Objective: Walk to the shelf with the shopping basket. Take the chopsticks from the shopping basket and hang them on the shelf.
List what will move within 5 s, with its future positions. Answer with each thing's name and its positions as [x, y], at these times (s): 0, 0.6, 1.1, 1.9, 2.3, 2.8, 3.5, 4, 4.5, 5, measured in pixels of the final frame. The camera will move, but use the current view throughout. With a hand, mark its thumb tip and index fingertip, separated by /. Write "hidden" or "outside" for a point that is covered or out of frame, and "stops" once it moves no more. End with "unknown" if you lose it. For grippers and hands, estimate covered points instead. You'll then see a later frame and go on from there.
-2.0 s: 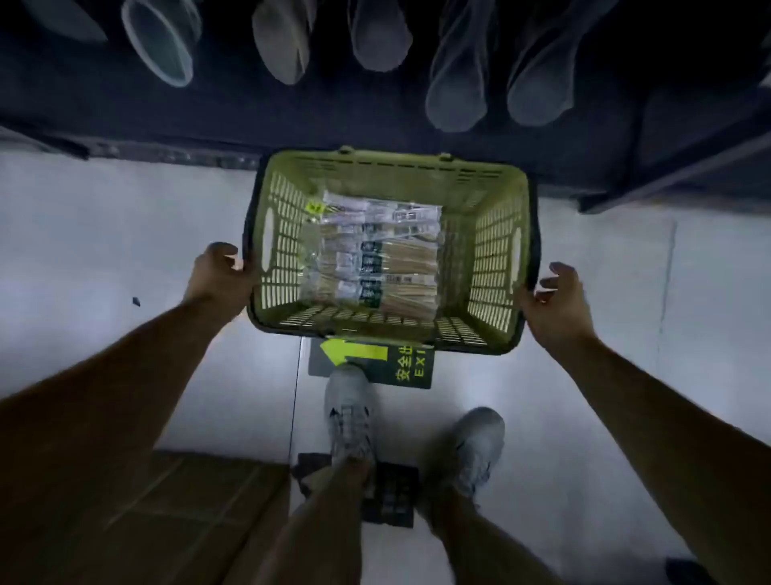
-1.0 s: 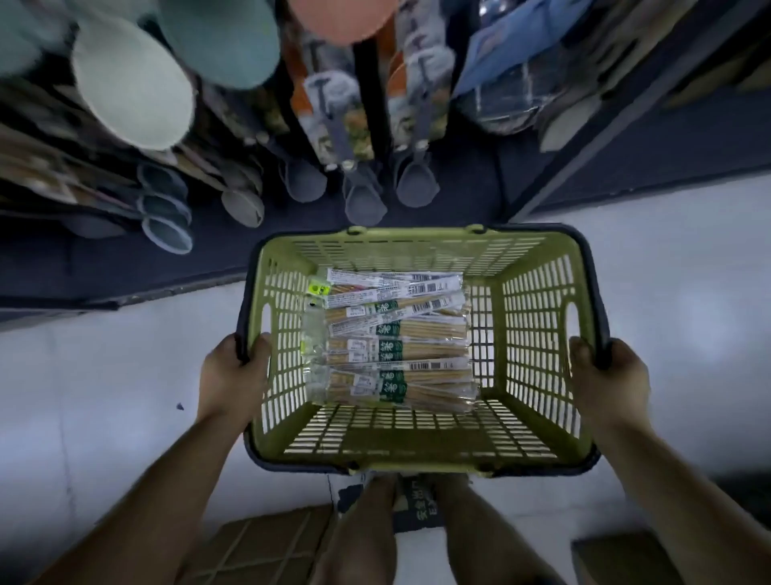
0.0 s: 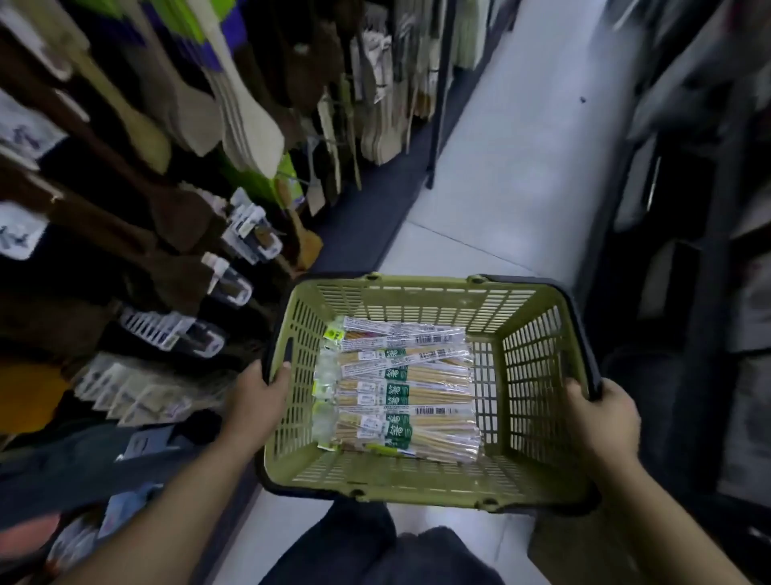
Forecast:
green shopping basket: [428, 392] [532, 182] [584, 53] outside outside outside outside outside outside outside
left hand: [286, 362]/[285, 375] [435, 123]/[430, 137] outside/[500, 14] outside outside outside outside outside outside outside
right hand: [571, 378]/[570, 386] [672, 165]/[667, 181] [712, 19]/[709, 26] outside outside outside outside outside outside outside

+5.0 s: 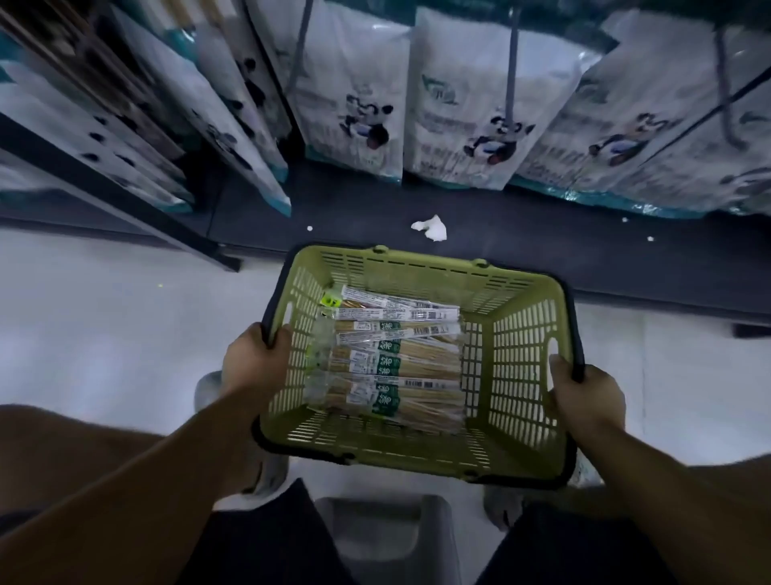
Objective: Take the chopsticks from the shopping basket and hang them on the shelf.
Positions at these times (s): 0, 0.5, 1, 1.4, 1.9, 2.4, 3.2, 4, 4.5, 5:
bunch of chopstick packs: hidden hidden hidden [375, 358] [375, 337] [287, 327] [279, 334] [315, 332] [284, 333] [278, 330]
left hand: [283, 325]/[275, 346] [291, 316]/[288, 334] [295, 323]/[285, 335] [294, 320]/[287, 334] [292, 327]/[265, 307] [290, 308]/[294, 307] [289, 310]/[290, 312] [310, 310]/[320, 302] [290, 303]/[289, 301] [299, 309]/[292, 308]
right hand: [557, 355]/[555, 389] [545, 343]/[552, 363] [406, 361]/[407, 358] [392, 389]/[395, 359] [387, 355]/[391, 346] [331, 342]/[337, 347] [380, 359]/[376, 323] [311, 306]/[312, 312] [351, 320]/[354, 315] [391, 321]/[397, 290]

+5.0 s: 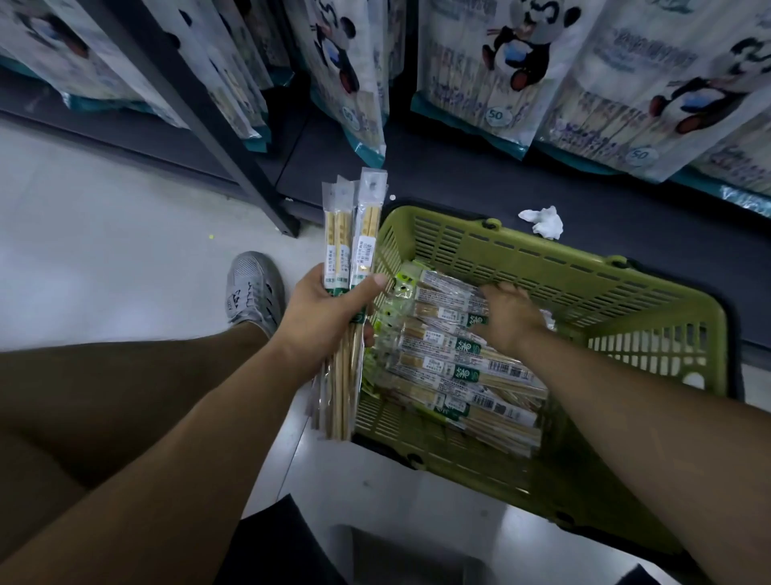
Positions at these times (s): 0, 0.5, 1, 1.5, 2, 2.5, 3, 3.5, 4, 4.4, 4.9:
bunch of chopstick packs: [347, 302] [354, 301] [409, 296] [415, 170] hidden hidden hidden hidden hidden hidden hidden
left hand: [382, 278]/[368, 279] [386, 279]/[375, 276] [423, 268]/[413, 253] [495, 105]/[500, 33] unknown
right hand: [470, 326]/[482, 291] [470, 314]/[477, 298] [419, 281]/[417, 263] [484, 131]/[432, 55] unknown

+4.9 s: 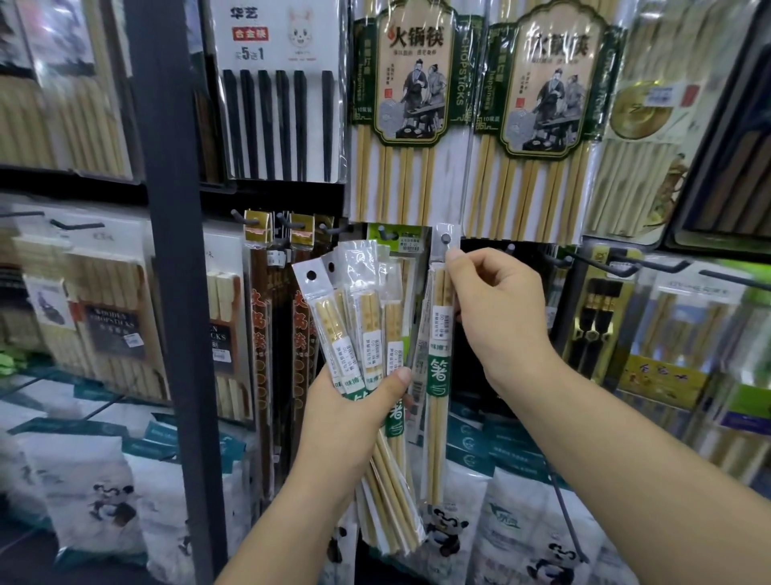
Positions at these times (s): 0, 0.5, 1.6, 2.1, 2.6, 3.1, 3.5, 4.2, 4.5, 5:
bunch of chopstick packs: [371, 398] [378, 400] [372, 403] [371, 406] [369, 403] [367, 405] [369, 407] [371, 412] [376, 413] [358, 410]
slim bamboo chopstick pack: [438, 368] [428, 344] hidden hidden hidden hidden hidden hidden hidden hidden
slim bamboo chopstick pack: hidden [408, 402] [431, 365] [425, 361] [425, 361] [425, 361] [425, 361] hidden hidden hidden
slim bamboo chopstick pack: hidden hidden [382, 388] [388, 390] [444, 385] [451, 381] [447, 383] [425, 358] stops
slim bamboo chopstick pack: hidden hidden hidden hidden hidden hidden hidden [404, 377] [411, 382] [447, 386]
left hand: [406, 370]/[394, 344] [419, 382]/[409, 351] [406, 375]/[402, 354] [416, 380]/[414, 358] [404, 376]/[406, 365] [403, 379]/[398, 362] [401, 381]/[399, 365] [407, 382]/[409, 366] [411, 386]/[415, 369] [388, 379]/[392, 370]
right hand: [453, 248]/[443, 283] [455, 276]/[456, 306] [456, 256]/[447, 286] [401, 304]/[410, 318] [436, 282]/[436, 284] [440, 266]/[434, 273] [456, 249]/[440, 274] [419, 293]/[411, 304] [417, 294]/[408, 302] [454, 250]/[451, 289]

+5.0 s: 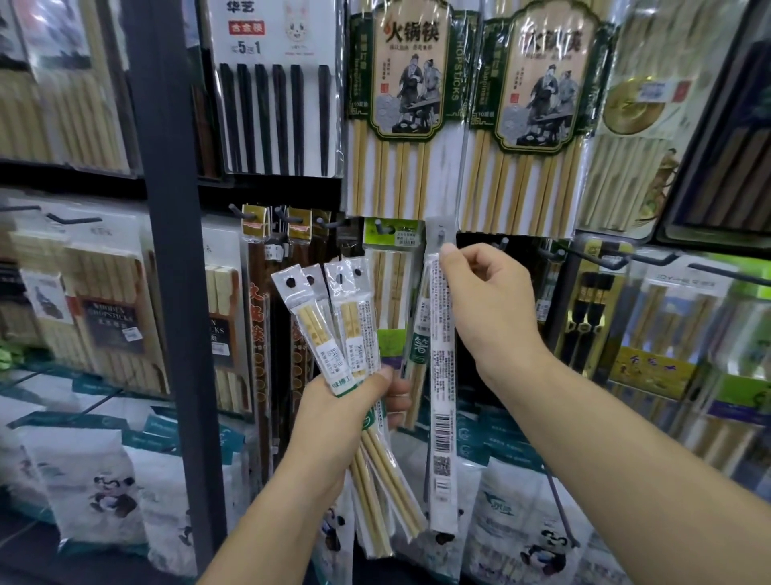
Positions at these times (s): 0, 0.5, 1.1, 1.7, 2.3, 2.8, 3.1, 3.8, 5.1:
bunch of chopstick packs: [355, 400] [358, 396] [361, 390] [354, 388] [369, 393] [364, 392] [353, 391] [372, 396] [370, 395]
slim bamboo chopstick pack: [442, 376] [445, 350] [431, 362] hidden hidden hidden hidden hidden hidden
slim bamboo chopstick pack: hidden hidden [410, 380] [439, 369] [429, 351] hidden hidden hidden hidden
slim bamboo chopstick pack: hidden hidden [379, 357] [373, 355] [398, 366] [416, 367] [433, 370] [427, 342] [414, 355]
left hand: [385, 371]/[388, 362] [392, 372]/[395, 356] [401, 363]/[393, 328] [388, 365]/[386, 348] [412, 374]/[408, 369] [410, 365]/[408, 341] [393, 361]/[395, 354] [397, 352]/[406, 343] [396, 362]/[401, 355]
right hand: [449, 244]/[446, 282] [448, 252]/[457, 296] [417, 278]/[409, 292] [448, 241]/[442, 283] [445, 267]/[452, 298] [433, 260]/[424, 291] [445, 241]/[445, 280] [430, 277]/[435, 308] [445, 241]/[448, 285]

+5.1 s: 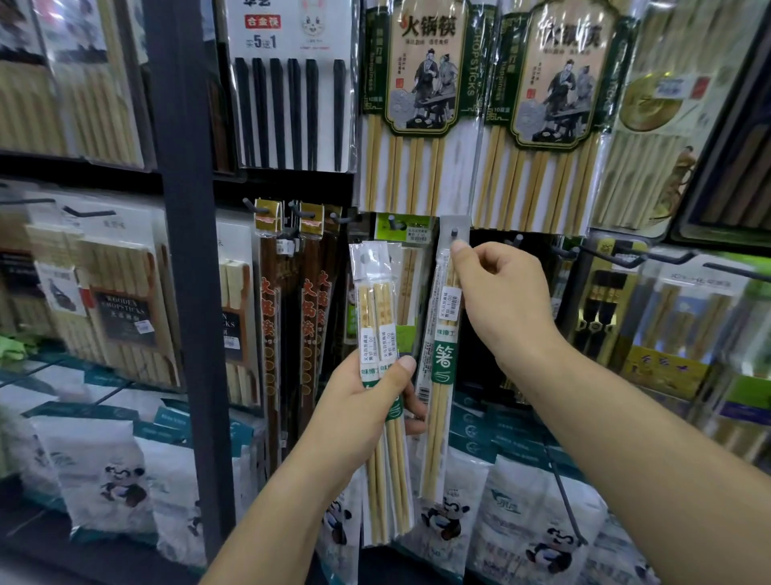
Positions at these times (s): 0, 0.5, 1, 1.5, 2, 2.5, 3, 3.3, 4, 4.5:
slim bamboo chopstick pack: hidden hidden [394, 393] [411, 393] [440, 370] [437, 360] [431, 355] [431, 355] [431, 355] hidden
slim bamboo chopstick pack: hidden hidden hidden hidden hidden [399, 378] [414, 373] [431, 369] [447, 369] [438, 356]
slim bamboo chopstick pack: hidden hidden hidden hidden hidden hidden hidden [395, 369] [392, 369] [409, 380]
left hand: [407, 358]/[413, 350] [403, 355]/[409, 346] [415, 360]/[419, 350] [447, 374]/[432, 349] [390, 337]/[405, 358] [394, 343]/[404, 340] [412, 347]/[423, 338] [402, 342]/[416, 332] [399, 351]/[416, 344] [415, 351]/[431, 335]
right hand: [459, 237]/[461, 281] [458, 235]/[478, 282] [459, 256]/[480, 293] [425, 278]/[420, 280] [459, 239]/[453, 272] [461, 249]/[475, 294] [439, 264]/[432, 295] [462, 241]/[456, 283] [456, 243]/[472, 298] [441, 259]/[432, 286]

